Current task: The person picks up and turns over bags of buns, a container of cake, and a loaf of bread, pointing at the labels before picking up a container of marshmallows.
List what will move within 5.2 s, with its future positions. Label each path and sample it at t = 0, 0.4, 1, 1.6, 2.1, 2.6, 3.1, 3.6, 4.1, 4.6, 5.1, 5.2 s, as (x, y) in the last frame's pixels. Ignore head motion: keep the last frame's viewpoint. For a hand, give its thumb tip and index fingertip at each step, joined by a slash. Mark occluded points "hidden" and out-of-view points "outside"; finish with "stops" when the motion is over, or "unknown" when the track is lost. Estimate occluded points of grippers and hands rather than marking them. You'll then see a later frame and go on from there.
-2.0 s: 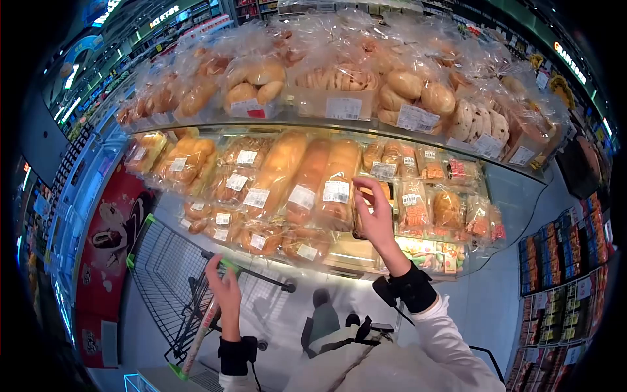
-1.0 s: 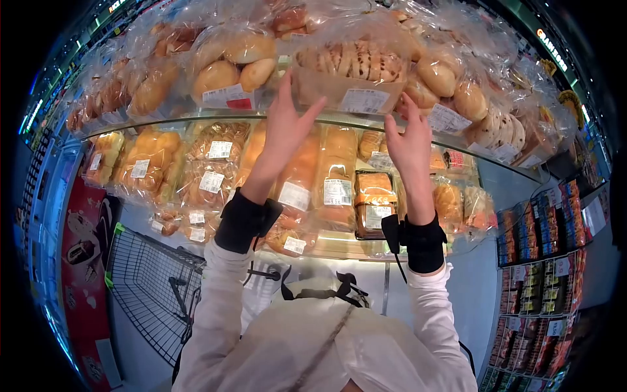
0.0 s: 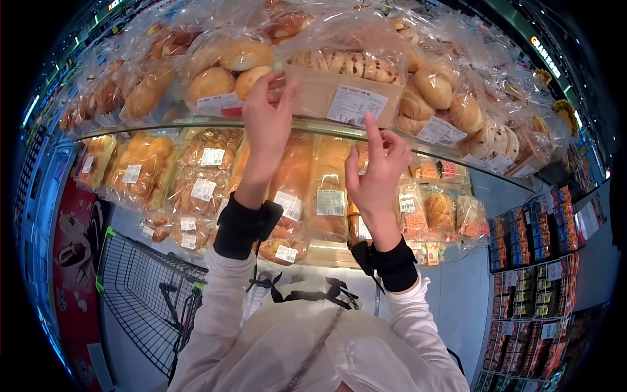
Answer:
left hand: (295, 81)/(280, 73) (297, 80)/(280, 73) (297, 81)/(281, 72) (296, 80)/(281, 73) (295, 83)/(281, 75) (298, 110)/(277, 89) (288, 114)/(272, 89) outside outside unknown
right hand: (356, 152)/(370, 115) (339, 144)/(345, 106) (373, 137)/(403, 113) (371, 140)/(398, 110) (370, 141)/(396, 113) (367, 151)/(389, 124) (378, 151)/(398, 126) unknown

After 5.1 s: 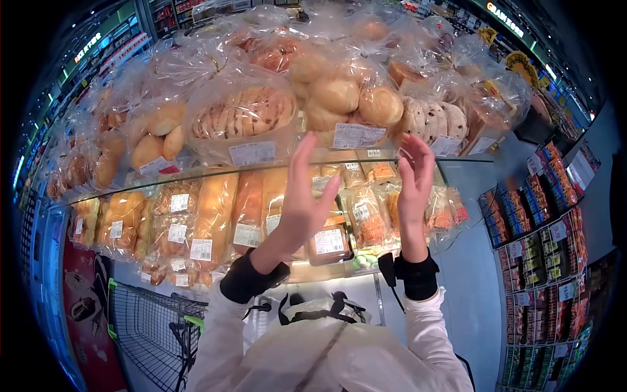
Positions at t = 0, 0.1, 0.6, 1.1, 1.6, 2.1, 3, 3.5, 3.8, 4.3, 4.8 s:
clear bag of round buns: (353, 106) (353, 106) (352, 108) (363, 122) (362, 123) (360, 123) (359, 123) (354, 114) stops
left hand: (336, 179)/(313, 140) (342, 164)/(310, 128) (340, 143)/(306, 117) (357, 164)/(317, 131) (364, 153)/(310, 130) (348, 149)/(308, 132) (351, 168)/(309, 141) (345, 156)/(306, 128) (349, 157)/(310, 127) (350, 213)/(325, 198) (339, 276)/(318, 265)
right hand: (401, 159)/(413, 137) (387, 159)/(403, 135) (376, 155)/(395, 125) (395, 177)/(414, 138) (391, 174)/(413, 135) (389, 175)/(413, 136) (389, 183)/(411, 145) (379, 177)/(401, 140) (389, 183)/(409, 147) (420, 215)/(436, 193) (388, 255)/(387, 238)

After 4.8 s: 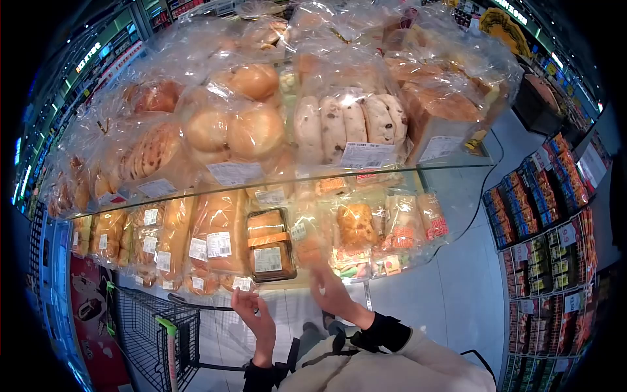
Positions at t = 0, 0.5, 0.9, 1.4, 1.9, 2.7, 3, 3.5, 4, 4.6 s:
left hand: (261, 299)/(239, 287) (274, 341)/(253, 329) (305, 365)/(286, 354) (353, 298)/(334, 279) outside (352, 64)/(347, 33) (346, 70)/(344, 47) (324, 49)/(312, 29) (316, 34)/(312, 19) (319, 28)/(313, 17)
right hand: (313, 284)/(310, 266) (308, 325)/(302, 315) (353, 346)/(348, 338) (417, 292)/(414, 283) (433, 224)/(430, 217) (422, 209)/(419, 205) (424, 209)/(420, 205) (427, 212)/(423, 207) (427, 216)/(423, 212) (423, 219)/(419, 215)

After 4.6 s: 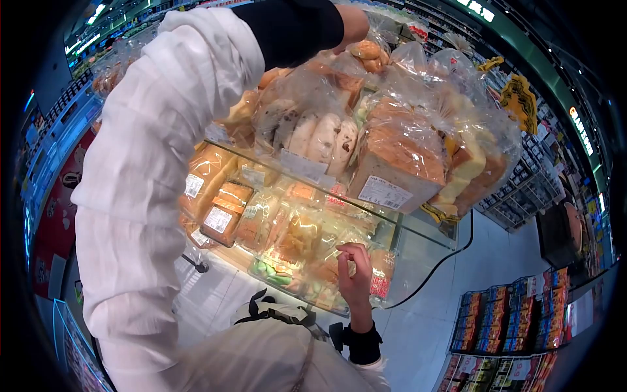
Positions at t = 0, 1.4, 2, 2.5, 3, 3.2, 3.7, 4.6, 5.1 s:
clear bag of round buns: (241, 113) (241, 113) (230, 103) (230, 105) stops
bagged square loaf of brown sandwich bread: (400, 163) (400, 163) (400, 163) (400, 163) (400, 163) (400, 163) (400, 163) (381, 250) (294, 298)

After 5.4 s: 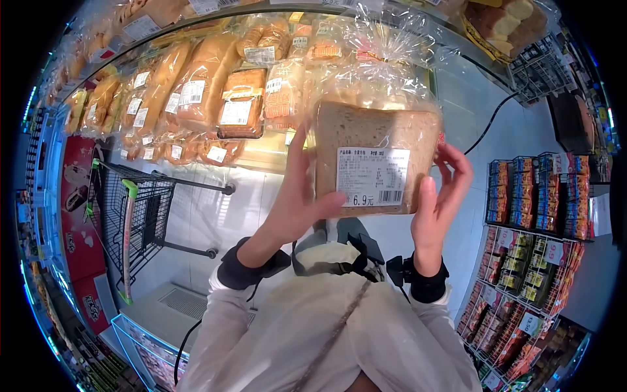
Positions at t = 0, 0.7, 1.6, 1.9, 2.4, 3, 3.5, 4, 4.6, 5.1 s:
bagged square loaf of brown sandwich bread: (375, 155) (381, 162) (385, 167) (378, 172) (382, 177) (381, 174) (380, 171) (383, 173) (378, 172) (395, 170)
left hand: (345, 197)/(302, 123) (350, 202)/(298, 125) (352, 207)/(300, 126) (339, 210)/(296, 130) (342, 217)/(302, 133) (344, 217)/(300, 132) (343, 214)/(300, 131) (345, 216)/(304, 130) (342, 212)/(317, 143) (371, 198)/(354, 138)
right hand: (417, 178)/(441, 151) (365, 217)/(360, 187) (388, 219)/(386, 190) (425, 201)/(458, 147) (422, 206)/(429, 149) (421, 201)/(423, 148) (422, 199)/(422, 145) unknown

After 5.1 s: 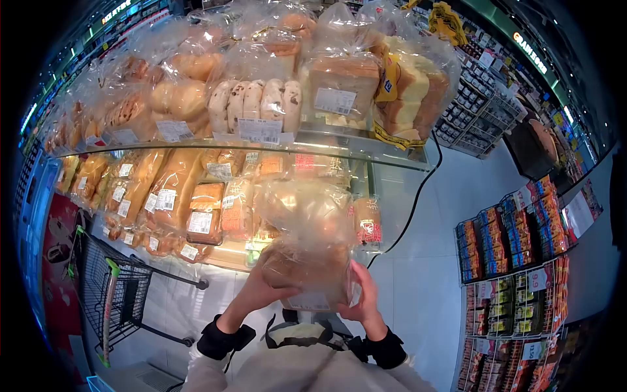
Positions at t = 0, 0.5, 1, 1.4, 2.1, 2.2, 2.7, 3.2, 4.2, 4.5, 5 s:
bagged square loaf of brown sandwich bread: (309, 272) (316, 241) (356, 113) (351, 114) (350, 111) (349, 110) (350, 116) hidden hidden hidden hidden
left hand: (298, 294)/(283, 248) (296, 264)/(294, 242) (345, 130)/(313, 87) (337, 121)/(313, 88) (321, 150)/(307, 126) (320, 151)/(306, 126) (302, 204)/(286, 178) (257, 252)/(247, 234) (315, 230)/(318, 238) (319, 223)/(320, 231) (326, 222)/(310, 222)
right hand: (337, 301)/(352, 260) (364, 261)/(375, 220) (372, 240)/(368, 219) (378, 227)/(373, 209) (372, 169)/(384, 141) (372, 168)/(384, 141) (393, 201)/(398, 182) (377, 245)/(375, 239) (354, 264)/(351, 258) (369, 263)/(366, 258) (384, 259)/(380, 255)

